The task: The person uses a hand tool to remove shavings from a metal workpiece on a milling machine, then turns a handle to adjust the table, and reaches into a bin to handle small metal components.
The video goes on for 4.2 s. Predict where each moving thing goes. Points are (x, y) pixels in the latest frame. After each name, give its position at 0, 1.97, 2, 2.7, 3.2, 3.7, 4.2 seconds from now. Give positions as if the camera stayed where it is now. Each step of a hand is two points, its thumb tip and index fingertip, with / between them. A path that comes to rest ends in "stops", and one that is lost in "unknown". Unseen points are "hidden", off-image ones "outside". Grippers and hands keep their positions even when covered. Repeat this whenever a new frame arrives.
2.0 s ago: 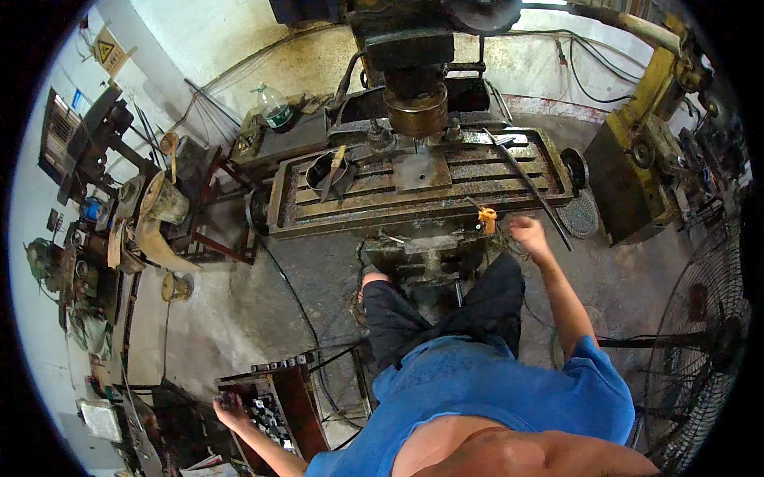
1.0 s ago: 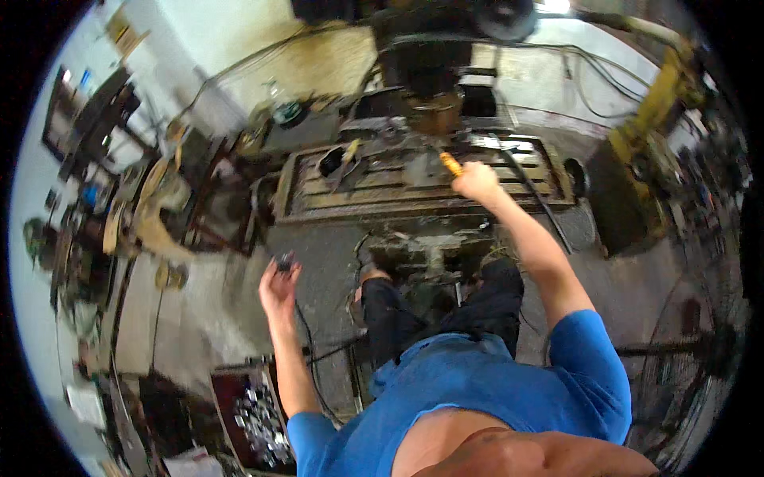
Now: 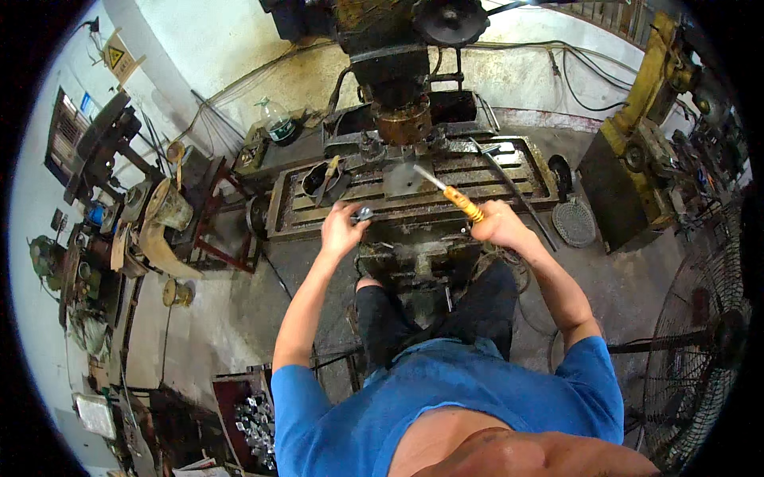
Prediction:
yellow air blow gun: (461, 202) (473, 225) stops
long machine feed lever: hidden (532, 53) (535, 52) (534, 69) (540, 68) (541, 77) (540, 86)
wooden-handled oil brush: (330, 174) (330, 174) (330, 174) (330, 174) (338, 172) (396, 160) (378, 170)
small metal block: (362, 215) (408, 160) (408, 160) hidden hidden hidden hidden
left hand: (366, 223)/(359, 207) (410, 164)/(399, 164) (410, 164)/(398, 163) (373, 170)/(365, 159) (332, 187)/(331, 182) (391, 163)/(389, 160) (360, 179)/(361, 176)
right hand: (478, 230)/(479, 225) (618, 123)/(620, 120) (620, 113)/(621, 112) (605, 144)/(609, 138) (606, 134)/(611, 130) (601, 143)/(604, 142) (591, 158)/(595, 156)

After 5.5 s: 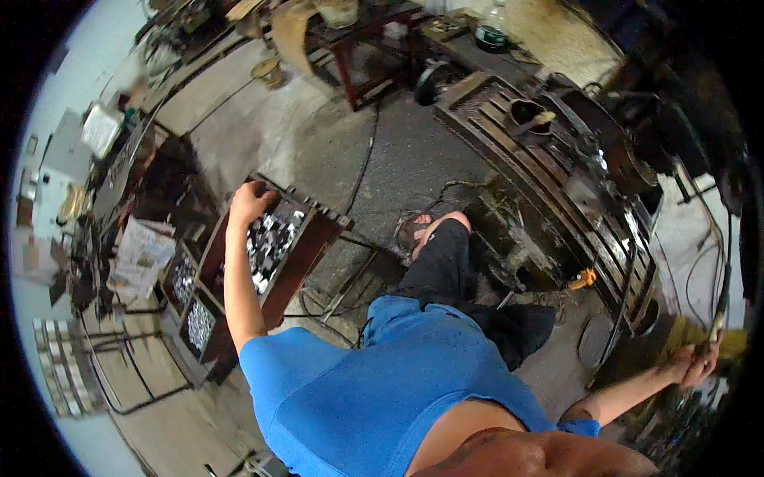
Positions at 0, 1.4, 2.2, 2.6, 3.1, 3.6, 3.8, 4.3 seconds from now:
yellow air blow gun: (583, 279) (583, 279) (626, 281) (602, 218) (572, 273) (626, 282) (606, 271) (580, 278)
small metal block: hidden (307, 142) (420, 150) (431, 153) (544, 183) (586, 192) (586, 187) (590, 181)
left hand: (273, 193)/(264, 183) (297, 131)/(301, 132) (414, 143)/(413, 144) (425, 141)/(425, 145) (544, 185)/(539, 180) (579, 193)/(586, 187) (584, 190)/(588, 183) (588, 186)/(587, 172)
right hand: (708, 355)/(714, 340) (617, 331)/(626, 318) (605, 293)/(616, 279) (600, 241)/(603, 244) (581, 306)/(581, 302) (621, 310)/(622, 301) (604, 288)/(603, 275) (597, 299)/(602, 289)

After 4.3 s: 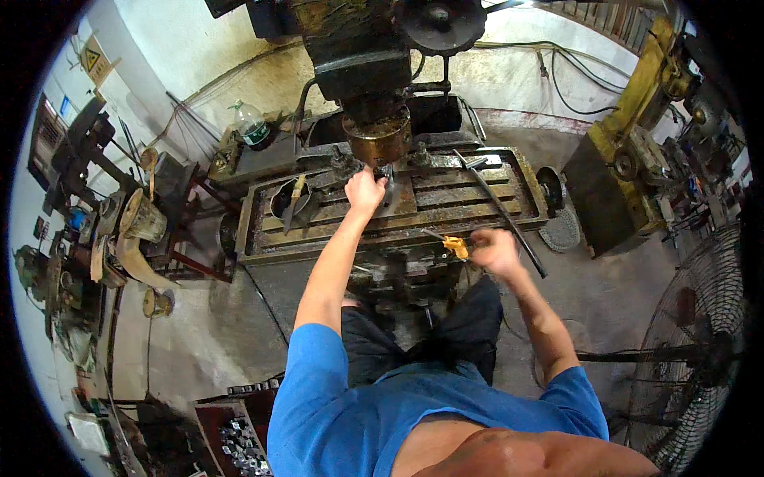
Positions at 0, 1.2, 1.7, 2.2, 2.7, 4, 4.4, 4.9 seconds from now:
long machine feed lever: hidden (584, 97) (565, 90) (558, 99) (557, 97) (592, 3) stops
small metal block: (383, 175) (320, 208) hidden hidden hidden hidden hidden hidden
left hand: (386, 180)/(375, 173) (327, 217)/(323, 203) (223, 407)/(218, 403) (253, 398)/(243, 400) (227, 413)/(222, 413) (203, 309)/(205, 312) (197, 309)/(199, 311) (224, 303)/(217, 297)
right hand: (480, 249)/(479, 234) (627, 176)/(621, 156) (620, 151)/(611, 136) (609, 169)/(604, 158) (611, 174)/(608, 155) unknown

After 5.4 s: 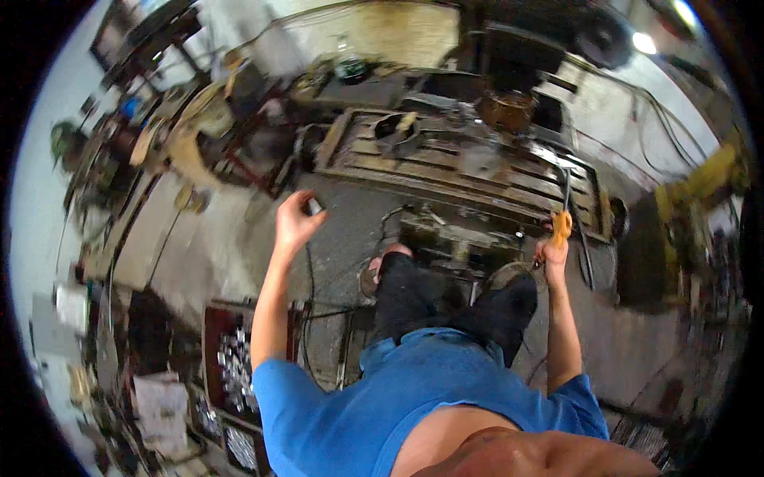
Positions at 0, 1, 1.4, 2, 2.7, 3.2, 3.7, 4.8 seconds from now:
yellow air blow gun: (561, 227) (533, 245) (598, 205) (526, 231) stops
long machine feed lever: hidden hidden hidden hidden hidden (676, 124) (662, 131) (664, 134)
wooden-handled oil brush: (402, 128) (402, 128) (402, 128) (402, 128) (402, 128) (402, 128) (402, 128) (471, 136)
small metal block: (313, 206) (462, 173) (484, 156) (483, 154) (485, 142) (484, 142) (479, 140) hidden
left hand: (323, 211)/(315, 196) (449, 176)/(453, 168) (469, 159)/(476, 154) (479, 158)/(480, 151) (484, 149)/(476, 141) (485, 149)/(474, 143) (482, 150)/(471, 146) (462, 137)/(461, 136)
right hand: (541, 240)/(542, 228) (548, 276)/(552, 270) (580, 224)/(573, 202) (531, 255)/(533, 246) unknown

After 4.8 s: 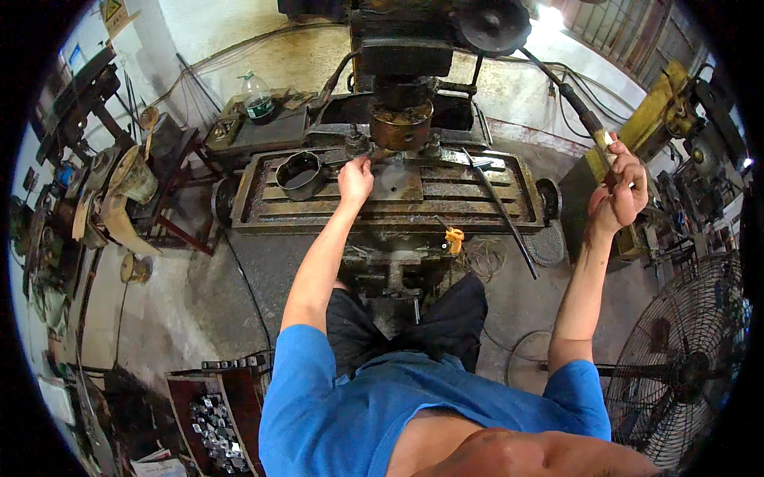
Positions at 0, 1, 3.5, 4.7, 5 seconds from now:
long machine feed lever: (578, 106) (563, 120) hidden hidden hidden
wooden-handled oil brush: (377, 157) (380, 167) (306, 159) (306, 165) (306, 165)
left hand: (367, 162)/(367, 160) (361, 174)/(362, 173) (300, 186)/(290, 175) (172, 397)/(177, 398) (202, 402)/(195, 398)
right hand: (617, 182)/(621, 181) (595, 199)/(594, 203) (446, 251)/(446, 250) (466, 239)/(474, 231) (462, 252)/(468, 243)

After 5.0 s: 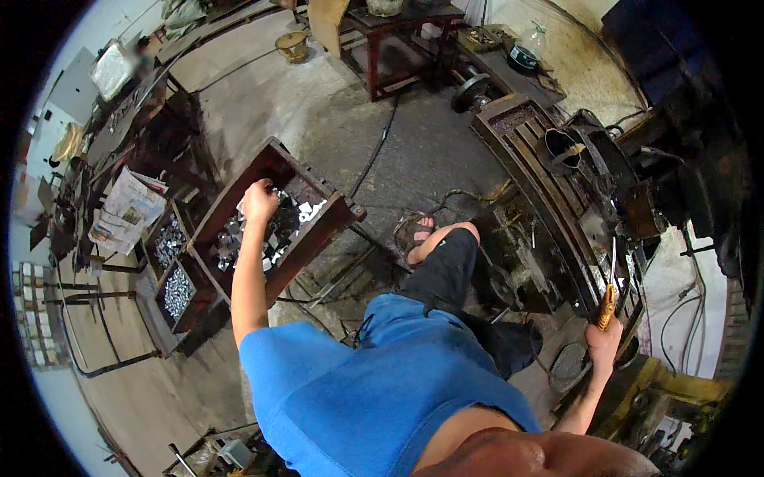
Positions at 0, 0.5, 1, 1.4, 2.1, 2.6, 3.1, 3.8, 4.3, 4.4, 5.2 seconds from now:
yellow air blow gun: (606, 306) (586, 307) (496, 265) (524, 263) (595, 306) (577, 307) stops
small metal block: hidden hidden (371, 142) (494, 191) (594, 225) (602, 224) (600, 213) stops
left hand: (271, 193)/(268, 183) (279, 195)/(277, 190) (375, 144)/(366, 133) (499, 179)/(497, 180) (591, 232)/(592, 220) (600, 227)/(604, 220) (599, 221)/(596, 206) stops
right hand: (595, 326)/(602, 326) (578, 330)/(583, 320) (507, 298)/(514, 282) (530, 298)/(532, 291) (588, 315)/(591, 301) (576, 338)/(580, 330) unknown

